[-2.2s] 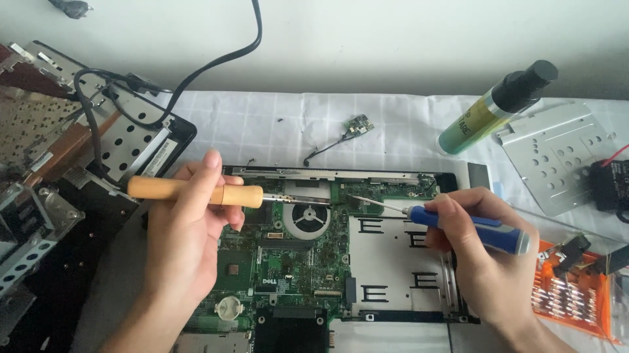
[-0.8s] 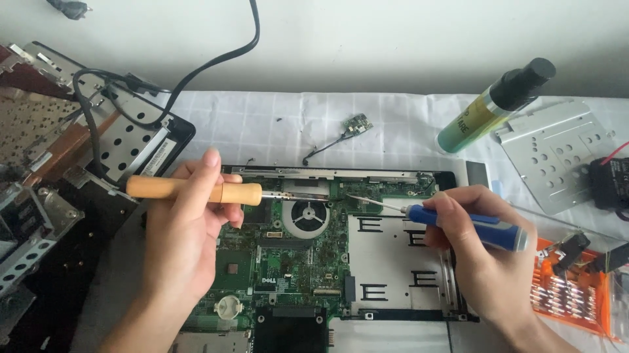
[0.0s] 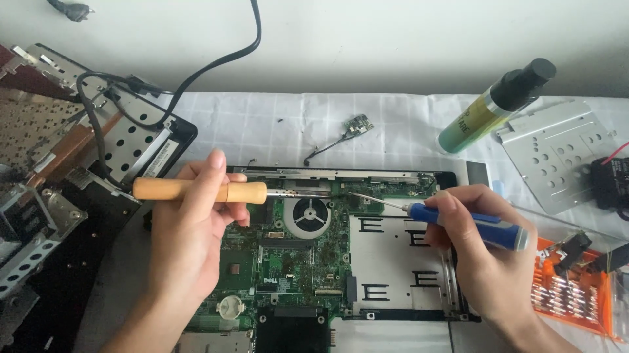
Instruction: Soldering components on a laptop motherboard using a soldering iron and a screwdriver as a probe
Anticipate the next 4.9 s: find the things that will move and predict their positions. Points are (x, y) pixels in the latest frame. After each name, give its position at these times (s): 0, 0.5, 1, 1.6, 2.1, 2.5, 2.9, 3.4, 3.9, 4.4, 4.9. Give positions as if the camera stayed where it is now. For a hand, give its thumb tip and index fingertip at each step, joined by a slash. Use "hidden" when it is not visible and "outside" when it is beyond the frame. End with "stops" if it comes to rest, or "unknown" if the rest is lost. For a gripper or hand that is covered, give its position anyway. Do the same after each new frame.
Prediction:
wooden-handled soldering iron: (238, 192) (235, 193) (236, 195) (235, 193) (235, 193) (236, 193) (234, 192) (236, 194) (254, 185) (257, 182) (259, 167)
blue-handled screwdriver: (431, 215) (431, 216) (435, 214) (433, 215) (432, 215) (430, 216) (430, 217) (430, 222) (458, 211) (470, 204) (463, 203)
left hand: (217, 158)/(224, 179) (213, 158)/(222, 181) (215, 159)/(222, 178) (214, 158)/(222, 178) (213, 158)/(223, 176) (212, 158)/(223, 178) (212, 158)/(221, 178) (213, 158)/(223, 177) (234, 161)/(245, 174) (242, 154)/(252, 169) (247, 134)/(257, 156)
right hand: (445, 196)/(430, 209) (444, 197)/(427, 210) (447, 197)/(431, 211) (446, 195)/(433, 211) (443, 196)/(431, 209) (438, 197)/(425, 212) (436, 198)/(426, 213) (437, 204)/(426, 219) (469, 189)/(459, 202) (486, 176)/(472, 201) (478, 173)/(463, 197)

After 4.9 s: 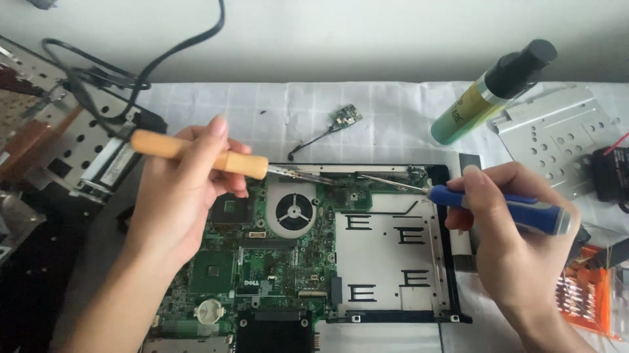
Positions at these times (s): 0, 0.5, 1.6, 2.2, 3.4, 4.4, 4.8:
left hand: (222, 128)/(236, 151) (220, 135)/(231, 155) (229, 141)/(237, 166) (228, 139)/(236, 165) (224, 140)/(235, 163) (220, 137)/(230, 160) (219, 137)/(229, 157)
right hand: (471, 168)/(456, 193) (466, 180)/(452, 201) (460, 178)/(447, 201) (466, 174)/(454, 197) (455, 178)/(445, 203) stops

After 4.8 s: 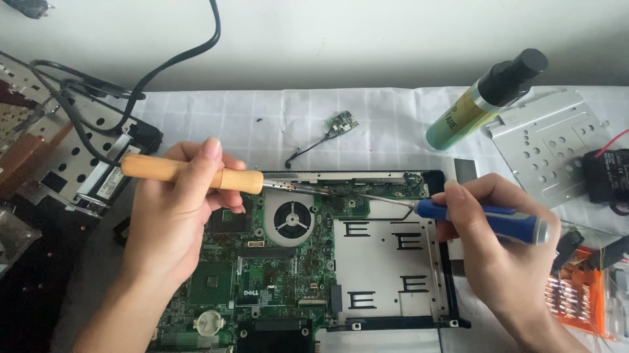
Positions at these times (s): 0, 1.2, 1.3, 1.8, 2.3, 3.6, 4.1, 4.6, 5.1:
wooden-handled soldering iron: (234, 179) (235, 182) (235, 182) (235, 180) (235, 182) (215, 178) (204, 193) (248, 187) (278, 199)
blue-handled screwdriver: (442, 212) (442, 211) (441, 212) (441, 211) (442, 212) (473, 201) (444, 210) (474, 197) (482, 204)
left hand: (215, 146)/(225, 166) (219, 150)/(227, 173) (219, 148)/(225, 172) (218, 148)/(229, 168) (219, 149)/(229, 170) (190, 146)/(204, 168) (169, 144)/(193, 181) (231, 172)/(247, 184) (262, 202)/(269, 201)
right hand: (451, 182)/(441, 207) (451, 183)/(440, 205) (449, 182)/(439, 204) (450, 183)/(443, 211) (451, 186)/(441, 206) (497, 169)/(478, 195) (458, 184)/(447, 203) (494, 162)/(478, 191) (506, 162)/(487, 202)

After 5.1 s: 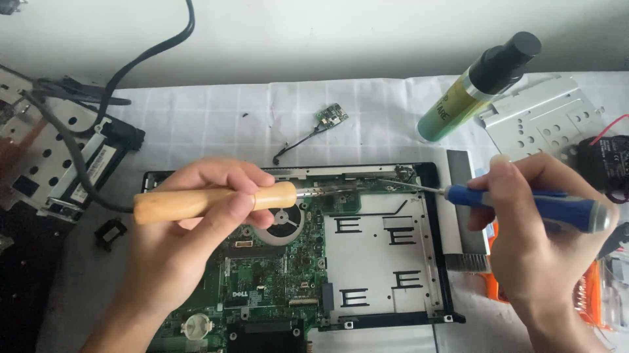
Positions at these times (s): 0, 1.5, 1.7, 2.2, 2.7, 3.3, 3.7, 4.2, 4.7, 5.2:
wooden-handled soldering iron: (261, 198) (266, 200) (271, 207) (274, 214) (273, 214) (272, 213) (270, 211) stops
blue-handled screwdriver: (474, 197) (462, 202) (462, 202) (454, 207) (459, 205) (455, 210) (455, 207) (455, 207) (457, 206) (447, 213)
left hand: (244, 201)/(252, 200) (249, 206)/(255, 205) (261, 221)/(263, 216) (269, 230)/(267, 229) (268, 227)/(265, 225) (268, 221)/(265, 220) (266, 216)/(259, 208) (262, 215)/(259, 207) stops
right hand: (498, 153)/(479, 195) (481, 160)/(464, 196) (481, 162)/(465, 200) (468, 172)/(454, 205) (477, 170)/(466, 205) (472, 175)/(465, 215) (471, 171)/(457, 204) (471, 173)/(456, 206) (472, 171)/(460, 208) (465, 183)/(457, 216)

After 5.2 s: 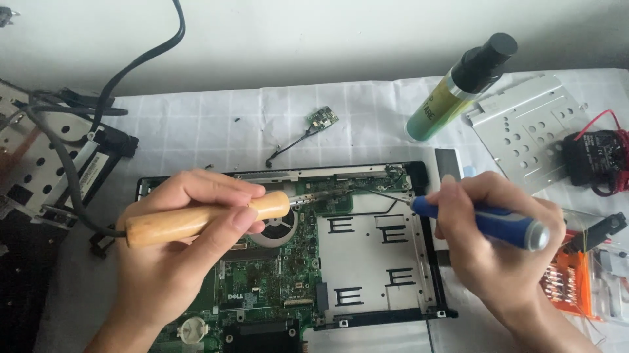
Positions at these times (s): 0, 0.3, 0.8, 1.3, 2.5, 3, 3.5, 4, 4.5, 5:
wooden-handled soldering iron: (258, 208) (256, 206) (258, 205) (257, 204) (258, 202) (258, 203) (256, 202) (173, 201) (179, 195) (182, 192)
blue-handled screwdriver: (432, 209) (423, 215) (441, 195) (441, 196) (442, 203) (438, 202) (436, 199) (433, 204) stops
left hand: (247, 214)/(247, 206) (246, 213)/(246, 205) (246, 211)/(249, 202) (247, 208)/(247, 201) (256, 210)/(251, 199) (256, 209)/(255, 201) (251, 205)/(251, 200) (136, 174)/(149, 188) (139, 159)/(156, 191) (143, 156)/(157, 189)
right hand: (448, 179)/(443, 212) (434, 194)/(443, 230) (453, 161)/(443, 192) (418, 181)/(433, 194) (447, 171)/(449, 203) (441, 171)/(445, 199) (436, 172)/(442, 196) (430, 179)/(438, 198) (427, 180)/(436, 202) (428, 179)/(433, 202)

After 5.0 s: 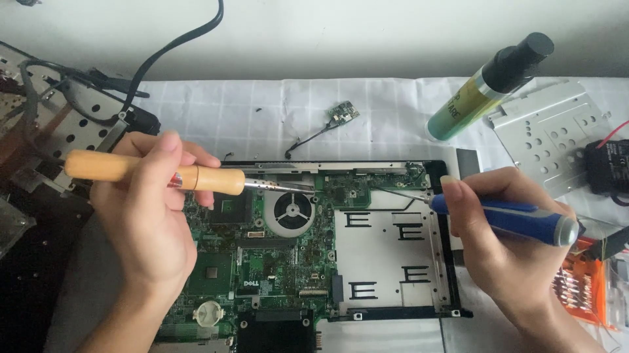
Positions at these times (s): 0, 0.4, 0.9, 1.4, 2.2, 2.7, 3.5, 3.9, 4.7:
wooden-handled soldering iron: (206, 178) (206, 176) (90, 189) outside (40, 216) (44, 214) (62, 215) (61, 214) (57, 213)
blue-handled screwdriver: (450, 206) (451, 206) (458, 202) (460, 191) (475, 189) (473, 197) (431, 224) (421, 233) (421, 234)
left hand: (172, 140)/(182, 174) (174, 138)/(186, 176) (16, 137)/(49, 158) outside outside outside outside outside outside
right hand: (450, 179)/(453, 202) (449, 179)/(454, 200) (464, 178)/(462, 198) (466, 167)/(468, 182) (486, 170)/(484, 208) (482, 179)/(481, 201) (436, 224)/(440, 216) (426, 229)/(430, 224) (426, 231)/(428, 226)

